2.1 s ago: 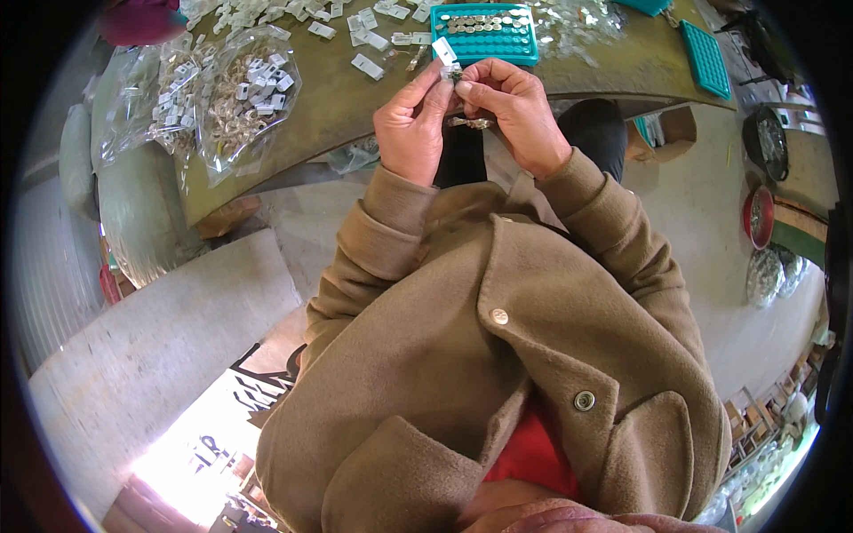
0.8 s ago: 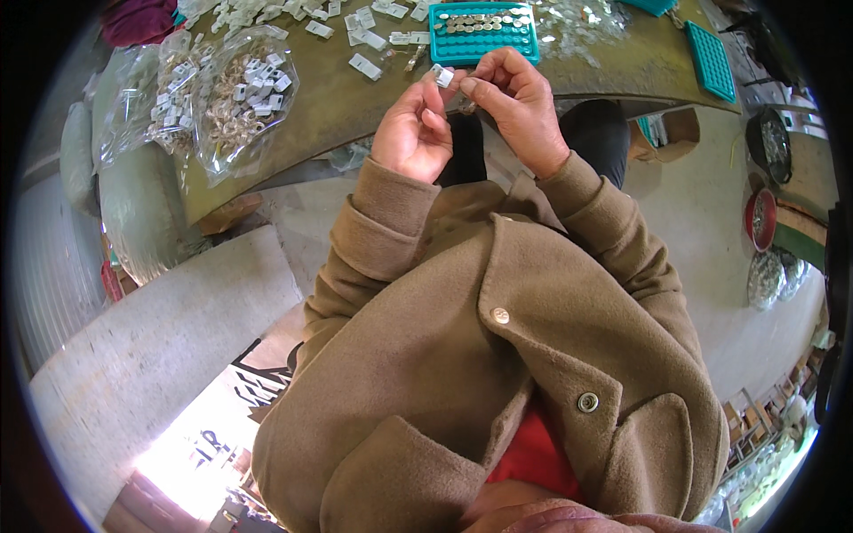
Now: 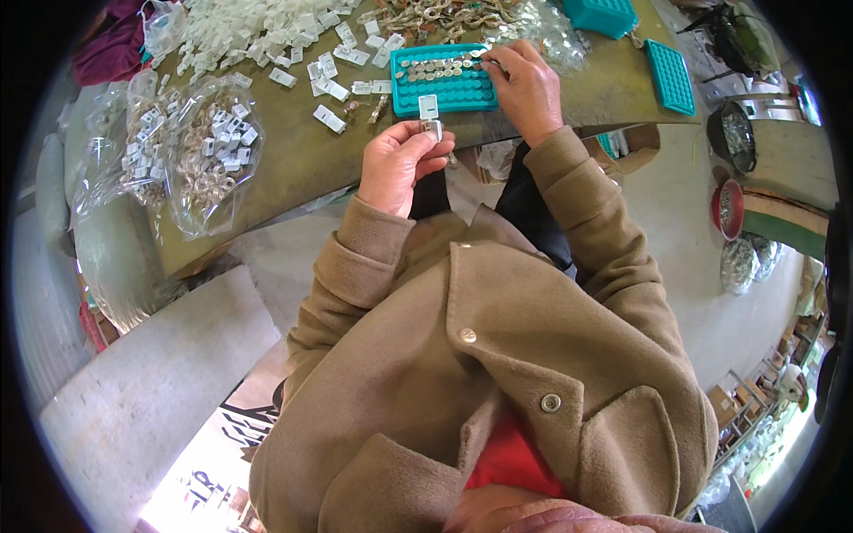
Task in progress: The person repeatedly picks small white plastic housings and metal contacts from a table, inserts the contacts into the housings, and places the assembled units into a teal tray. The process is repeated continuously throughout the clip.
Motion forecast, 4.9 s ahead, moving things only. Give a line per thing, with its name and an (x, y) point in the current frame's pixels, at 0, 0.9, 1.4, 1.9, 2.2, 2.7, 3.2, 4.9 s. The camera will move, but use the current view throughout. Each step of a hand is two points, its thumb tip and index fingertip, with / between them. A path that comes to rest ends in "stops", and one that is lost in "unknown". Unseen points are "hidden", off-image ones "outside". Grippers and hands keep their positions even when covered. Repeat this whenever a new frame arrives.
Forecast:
white hinged plastic housing: (429, 119) (440, 97) (442, 88) (448, 90) (448, 93) (445, 99) (446, 101) (460, 114)
coiled LED wire with small circuit board: (452, 159) (461, 143) (461, 131) hidden hidden hidden hidden hidden
silver button cell battery: hidden hidden (476, 54) (449, 103) hidden hidden hidden hidden
silver button cell battery: hidden hidden hidden (477, 53) (477, 53) (474, 56) (449, 111) hidden
left hand: (427, 131)/(435, 127) (438, 107)/(445, 105) (438, 102)/(445, 95) (447, 111)/(449, 98) (441, 108)/(448, 101) (438, 106)/(448, 110) (444, 114)/(452, 108) (442, 126)/(457, 127)
right hand: (489, 61)/(490, 57) (495, 52)/(490, 41) (488, 58)/(493, 52) (462, 105)/(464, 101) (469, 107)/(467, 103) (480, 66)/(481, 61) (463, 106)/(464, 99) (465, 110)/(446, 123)

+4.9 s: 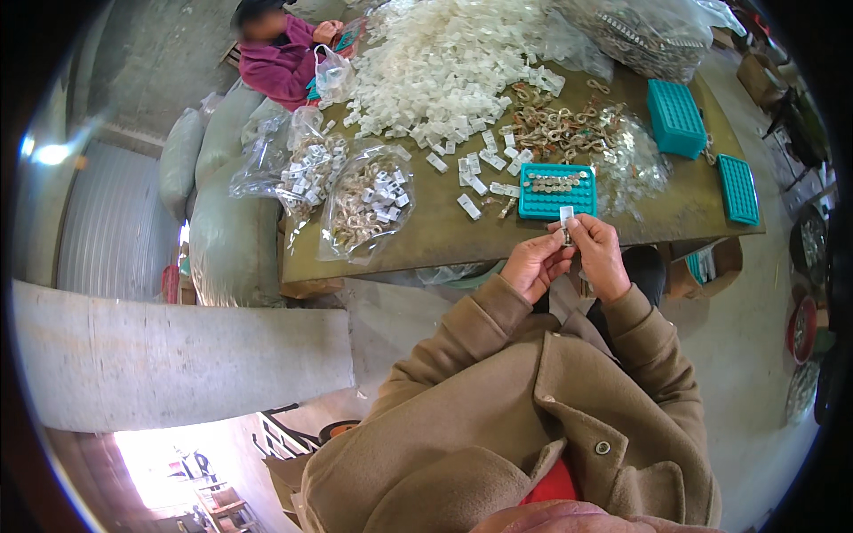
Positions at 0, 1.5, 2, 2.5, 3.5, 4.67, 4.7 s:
white hinged plastic housing: (566, 223) (575, 245) (574, 252) (577, 255) (583, 246) stops
left hand: (553, 231)/(563, 233) (572, 244)/(582, 248) (570, 249)/(583, 258) (569, 248)/(584, 256) (572, 239)/(587, 247) stops
right hand: (570, 219)/(556, 228) (616, 235)/(623, 216) (614, 248)/(620, 230) (619, 247)/(619, 242) (596, 241)/(590, 237) (603, 236)/(595, 233) (602, 236)/(594, 234)

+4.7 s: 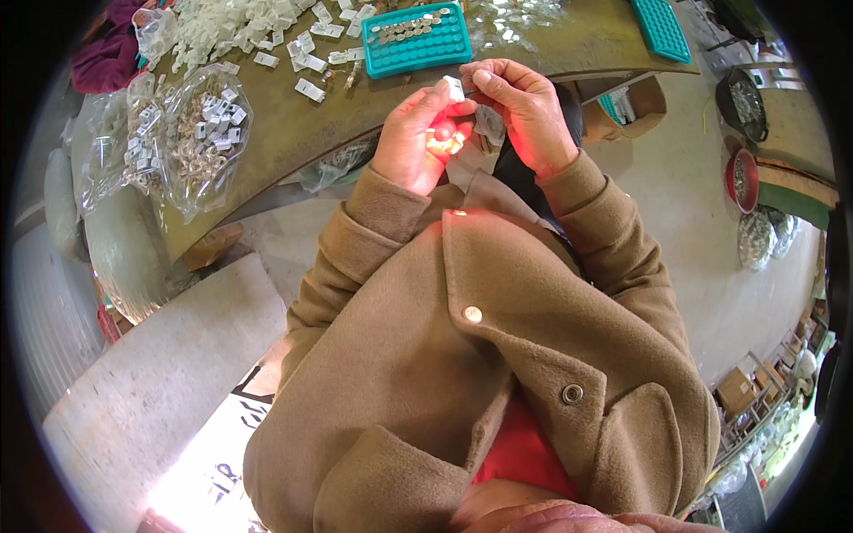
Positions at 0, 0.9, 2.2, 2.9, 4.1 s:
white hinged plastic housing: (453, 89) (449, 89) (440, 109) (341, 120) (353, 140)
coiled LED wire with small circuit board: (445, 143) (443, 141) (427, 148) (349, 160) (371, 168)
coiled LED wire with small circuit board: (353, 76) (353, 76) (353, 76) (348, 84) (363, 129)
left hand: (436, 83)/(457, 89) (433, 81)/(453, 93) (430, 99)/(436, 113) (328, 114)/(347, 104) (339, 117)/(350, 114)
right hand: (481, 73)/(470, 72) (479, 83)/(474, 72) (456, 105)/(453, 100) (341, 74)/(339, 71) (348, 95)/(339, 92)

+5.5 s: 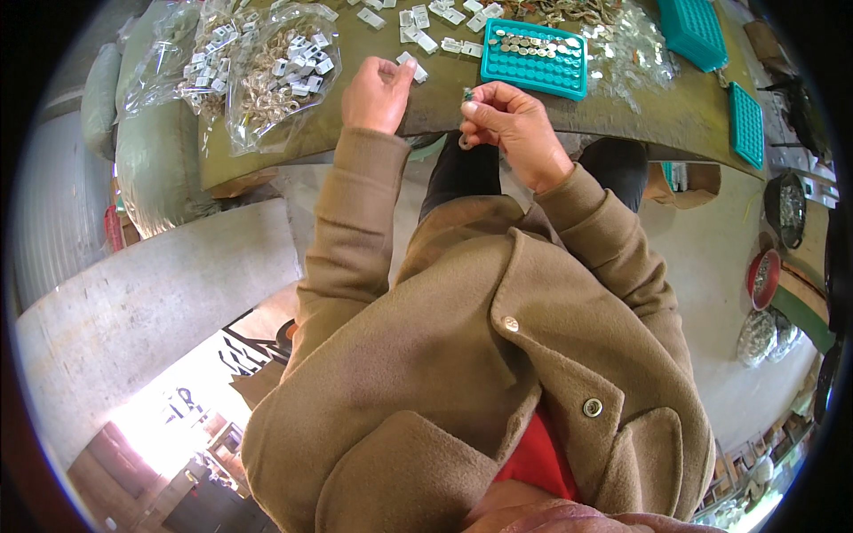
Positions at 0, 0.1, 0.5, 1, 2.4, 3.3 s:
white hinged plastic housing: hidden hidden (401, 105) (422, 107) (438, 133) (456, 126)
coiled LED wire with small circuit board: hidden hidden (421, 134) (443, 156) (445, 158) (484, 155)
white hinged plastic housing: (412, 67) (413, 67) (419, 79) (453, 77) (452, 88) (479, 79)
coiled LED wire with small circuit board: (467, 140) (457, 142) (474, 134) (471, 142) (494, 132) (509, 124)
left hand: (416, 65)/(397, 74) (420, 65)/(392, 76) (409, 79)/(416, 80) (449, 98)/(452, 78) (448, 91)/(456, 85) (464, 85)/(478, 83)
right hand: (468, 104)/(471, 102) (457, 113)/(464, 112) (462, 94)/(471, 98) (473, 95)/(474, 100) (491, 101)/(490, 89) (539, 91)/(542, 82)

